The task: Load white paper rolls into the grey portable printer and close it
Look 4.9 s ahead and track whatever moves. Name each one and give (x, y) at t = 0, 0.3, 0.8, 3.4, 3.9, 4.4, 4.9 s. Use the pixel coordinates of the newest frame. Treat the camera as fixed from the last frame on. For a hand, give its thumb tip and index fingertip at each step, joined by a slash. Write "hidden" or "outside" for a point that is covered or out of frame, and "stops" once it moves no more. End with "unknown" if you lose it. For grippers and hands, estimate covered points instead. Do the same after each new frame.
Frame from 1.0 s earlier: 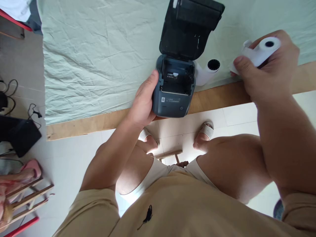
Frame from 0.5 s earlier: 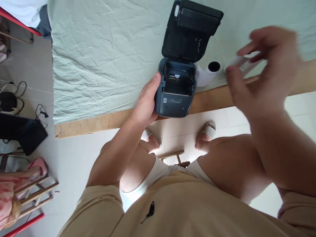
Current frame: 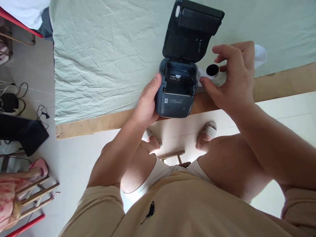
grey portable printer: (179, 79) (179, 80) (178, 80) (179, 87) stops
left hand: (160, 74)/(176, 77) (160, 67)/(177, 76) (159, 66)/(178, 76) (180, 91)/(172, 78) (173, 85)/(171, 80) (169, 79)/(173, 78) (157, 67)/(168, 83)
right hand: (202, 80)/(209, 51) (201, 86)/(200, 68) (202, 87)/(201, 68) (191, 89)/(189, 61) (184, 92)/(183, 65) (186, 92)/(183, 65) (183, 104)/(189, 65)

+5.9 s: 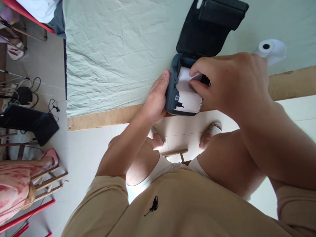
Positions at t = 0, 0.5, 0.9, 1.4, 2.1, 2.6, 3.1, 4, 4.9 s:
grey portable printer: (189, 77) (189, 77) (188, 76) (188, 77) (189, 76) (188, 77) (188, 77) (187, 82) (186, 84)
white paper roll with wide core: (188, 77) (271, 36) (246, 59) (215, 65) (218, 63) stops
white paper roll with narrow core: (266, 50) (266, 50) (266, 50) (266, 50) (267, 46) (196, 69) (188, 84) hidden hidden
left hand: (166, 59)/(177, 80) (164, 61)/(177, 79) (166, 71)/(178, 77) (163, 68)/(179, 76) (164, 71)/(177, 77) (182, 70)/(184, 76) (187, 74)/(181, 82) (182, 70)/(180, 77) (185, 70)/(181, 81)
right hand: (191, 81)/(198, 79) (293, 28)/(258, 21) (209, 69)/(229, 65) (209, 82)/(215, 43) (235, 61)/(281, 19) (197, 77)/(194, 77) (186, 108)/(192, 104) (189, 88)/(212, 94) (192, 93)/(214, 98)

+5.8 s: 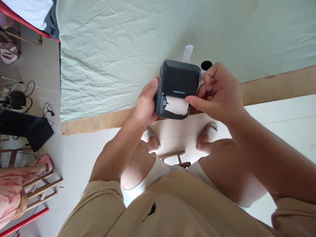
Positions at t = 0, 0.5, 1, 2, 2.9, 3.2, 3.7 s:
white paper roll with wide core: (205, 70) (205, 70) (205, 70) (205, 70) (205, 80) (204, 80) (184, 76)
white paper roll with narrow core: hidden (180, 87) (271, 41) (237, 60) stops
left hand: (156, 78)/(165, 87) (155, 73)/(167, 88) (157, 75)/(170, 87) (158, 78)/(168, 87) (154, 72)/(170, 85) (152, 73)/(168, 86) (162, 71)/(175, 82)
right hand: (180, 99)/(207, 87) (184, 88)/(183, 84) (250, 44)/(267, 35) (199, 82)/(200, 57) (201, 92)/(197, 71) (199, 93)/(196, 70) (187, 82)/(183, 74)

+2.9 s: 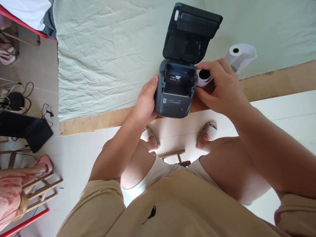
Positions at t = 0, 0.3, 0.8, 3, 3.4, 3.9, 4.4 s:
white paper roll with wide core: (203, 77) (202, 77) (182, 73) hidden (178, 79) (180, 83) (232, 69)
left hand: (152, 70)/(168, 83) (150, 71)/(166, 84) (160, 69)/(173, 79) (149, 69)/(166, 83) (150, 67)/(172, 77) (154, 66)/(169, 76) (156, 67)/(174, 76)
right hand: (200, 90)/(195, 69) (197, 91)/(194, 68) (184, 79)/(180, 70) (178, 100)/(184, 64) (199, 60)/(205, 57) (182, 89)/(180, 65) (201, 74)/(219, 71)

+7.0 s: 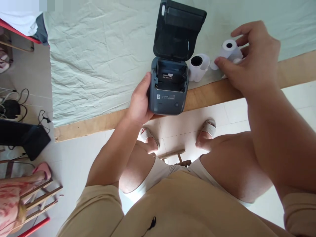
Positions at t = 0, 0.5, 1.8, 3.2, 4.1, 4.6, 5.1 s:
white paper roll with narrow core: (226, 53) (182, 69) (168, 84) hidden (169, 83) (171, 86) (256, 40)
left hand: (146, 70)/(168, 75) (156, 72)/(165, 76) (165, 86)/(160, 69) (154, 68)/(164, 72) (145, 68)/(164, 79) (146, 65)/(161, 86) (145, 71)/(164, 79)
right hand: (211, 68)/(223, 42) (184, 77)/(175, 52) (172, 101)/(185, 35) (172, 88)/(192, 98) (194, 60)/(214, 65) (180, 90)/(177, 73) (230, 55)/(236, 39)

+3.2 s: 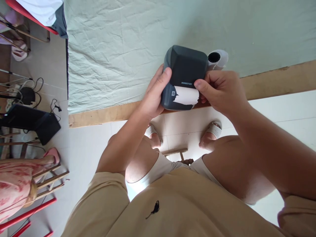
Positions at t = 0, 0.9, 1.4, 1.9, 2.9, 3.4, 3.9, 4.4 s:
white paper roll with wide core: (214, 61) (214, 61) (214, 61) (214, 61) (211, 68) (212, 71) (211, 69) (206, 63)
white paper roll with narrow core: hidden (185, 77) (189, 80) (282, 37) (255, 45) stops
left hand: (173, 61)/(180, 66) (161, 62)/(178, 74) (164, 57)/(175, 80) (160, 65)/(178, 74) (160, 63)/(184, 72) (162, 60)/(184, 71) (161, 63)/(182, 69) (179, 70)/(181, 74)
right hand: (186, 83)/(205, 95) (217, 54)/(236, 60) (194, 85)/(193, 68) (248, 53)/(258, 36) (202, 84)/(200, 67) (204, 85)/(201, 64) (202, 85)/(199, 62) (205, 72)/(197, 54)

